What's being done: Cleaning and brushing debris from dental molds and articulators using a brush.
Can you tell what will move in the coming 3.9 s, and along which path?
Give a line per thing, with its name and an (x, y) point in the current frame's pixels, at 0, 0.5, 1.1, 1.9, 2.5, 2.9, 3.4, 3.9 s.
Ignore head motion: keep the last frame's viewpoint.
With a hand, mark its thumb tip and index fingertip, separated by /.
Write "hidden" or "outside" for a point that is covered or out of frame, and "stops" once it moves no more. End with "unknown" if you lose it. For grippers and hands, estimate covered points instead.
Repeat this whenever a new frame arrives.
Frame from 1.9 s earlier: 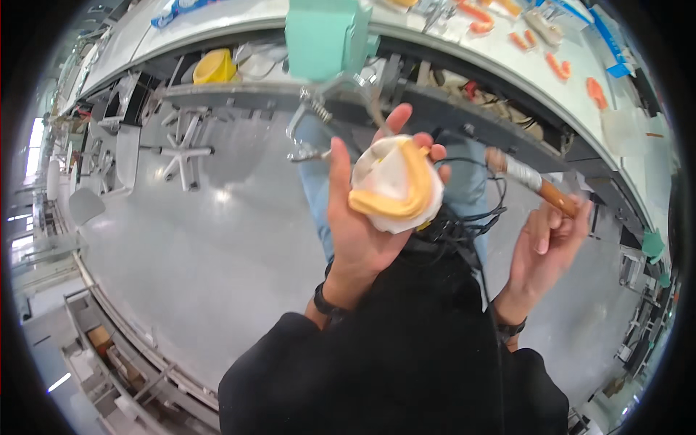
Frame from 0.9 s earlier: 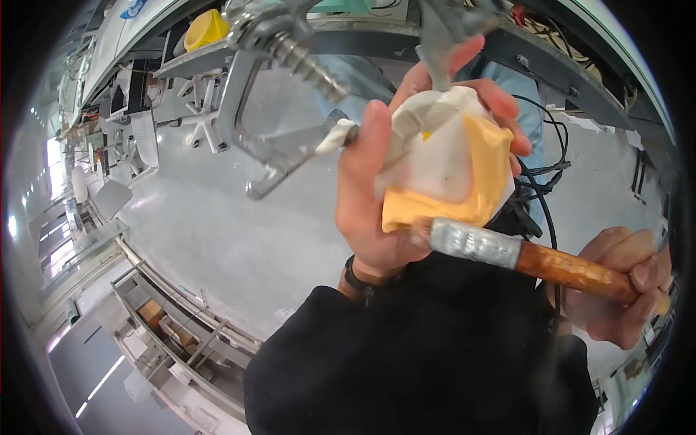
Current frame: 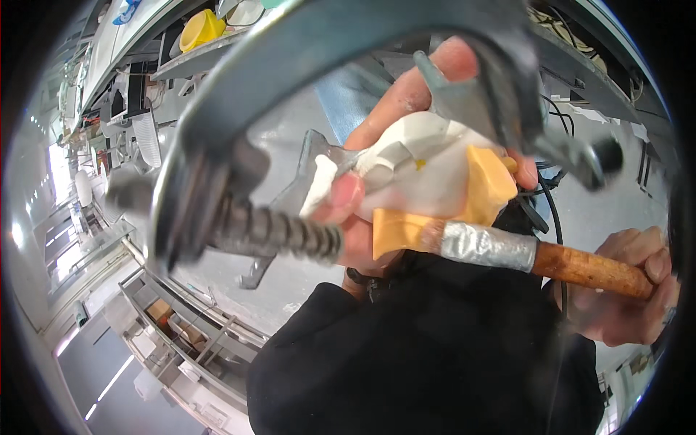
wooden-handled brush with foil-wrapped ferrule: (546, 260) (586, 282) (557, 245) (524, 254) (526, 240) (532, 248) (549, 214) (539, 217)
U-shaped yellow dental mold on metal articulator frame: (435, 185) (439, 172) (442, 158) (451, 139) (443, 148) (435, 135) (409, 123) (405, 130)
left hand: (369, 182)/(449, 42) (336, 211)/(484, 12) (403, 167)/(425, 29) (375, 111)/(443, 44) (366, 119)/(445, 47) (361, 104)/(435, 45) (344, 104)/(416, 52) (334, 119)/(397, 48)
right hand: (605, 276)/(658, 268) (643, 326)/(659, 286) (608, 361)/(629, 320) (597, 387)/(622, 332) (609, 364)/(622, 320) (606, 333)/(603, 339) (632, 349)/(644, 290) (628, 327)/(639, 273)

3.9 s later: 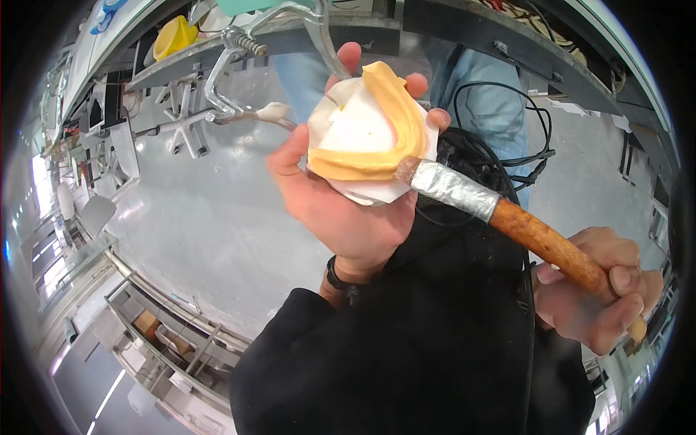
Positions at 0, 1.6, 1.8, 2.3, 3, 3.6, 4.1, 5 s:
wooden-handled brush with foil-wrapped ferrule: (512, 220) (535, 244) (537, 231) (538, 226) (525, 251) (544, 184) (556, 204) (567, 184)
U-shaped yellow dental mold on metal articulator frame: (370, 136) (381, 162) (393, 161) (392, 172) (387, 152) (402, 163) (402, 164) (380, 152)
left hand: (296, 129)/(361, 52) (284, 160)/(384, 42) (298, 153)/(399, 42) (314, 169)/(399, 47) (322, 152)/(376, 60) (327, 139)/(405, 55) (338, 133)/(420, 60) (299, 173)/(379, 69)
right hand: (612, 327)/(622, 274) (618, 351)/(620, 317) (614, 344)/(627, 301) (616, 342)/(641, 282) (591, 313)/(630, 288) (618, 241)/(617, 217) (615, 283)/(658, 253) (623, 306)/(630, 279)

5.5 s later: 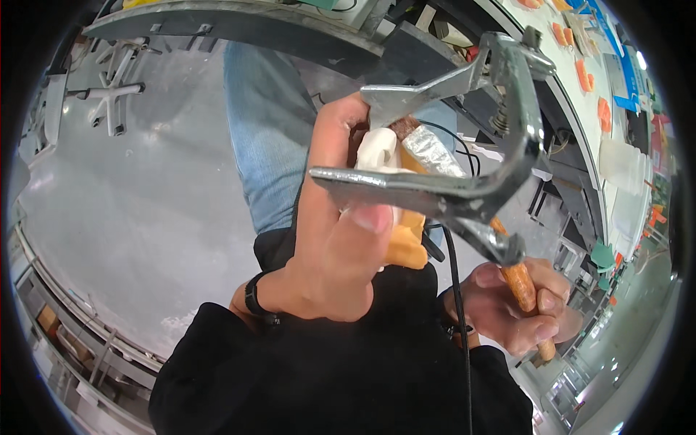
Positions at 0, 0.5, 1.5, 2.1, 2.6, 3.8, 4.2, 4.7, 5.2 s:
wooden-handled brush with foil-wrapped ferrule: (495, 226) (478, 229) (461, 257) (473, 279) (475, 284) (525, 254) (609, 231) (630, 212) (645, 195)
U-shaped yellow dental mold on metal articulator frame: (389, 190) (398, 192) (364, 183) (393, 202) (380, 193) (378, 159) (494, 141) (538, 134) (568, 173)
left hand: (406, 203)/(380, 101) (399, 178)/(386, 98) (321, 185)/(354, 92) (296, 243)/(395, 86) (285, 206)/(385, 76) (322, 123)/(380, 74) (486, 93)/(508, 107) (535, 91)/(543, 108) (572, 131)/(569, 142)
right hand: (526, 309)/(545, 294) (536, 326)/(541, 309) (535, 351)/(536, 323) (537, 352)/(547, 328) (540, 352)/(541, 333) (568, 273)/(551, 259) (600, 276)/(596, 261) (648, 197)/(648, 202) (531, 186)/(585, 140)

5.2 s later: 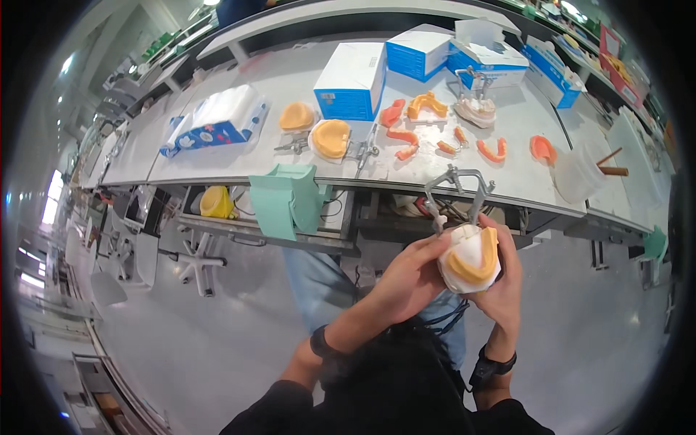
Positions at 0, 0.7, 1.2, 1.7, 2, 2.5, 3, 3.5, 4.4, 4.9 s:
U-shaped yellow dental mold on metal articulator frame: (471, 258) (513, 180) (519, 108) (517, 118) stops
smaller yellow dental mold on metal hinge: (296, 117) (296, 117) (296, 117) (296, 117) (298, 118) (280, 115) (282, 120) stops
larger yellow dental mold on metal hinge: (331, 138) (331, 138) (331, 138) (331, 138) (331, 138) (331, 138) (331, 138) (331, 138) (331, 138) (356, 143)
left hand: (443, 235)/(469, 234) (421, 206)/(448, 218) (324, 231)/(334, 240) (264, 124)/(254, 100) (303, 142)/(303, 103) (292, 130)/(279, 107) (289, 135)/(270, 105) (287, 142)/(277, 108) (277, 141)/(259, 113) (190, 222)/(210, 221)
right hand: (451, 284)/(483, 219) (499, 208)/(519, 163) (505, 112)/(524, 112) (507, 115)/(536, 107) (393, 170)/(395, 144) (371, 171)/(370, 159) (409, 165)/(415, 144) (415, 166)/(424, 146) (354, 171)/(363, 160) (393, 178)/(395, 172)

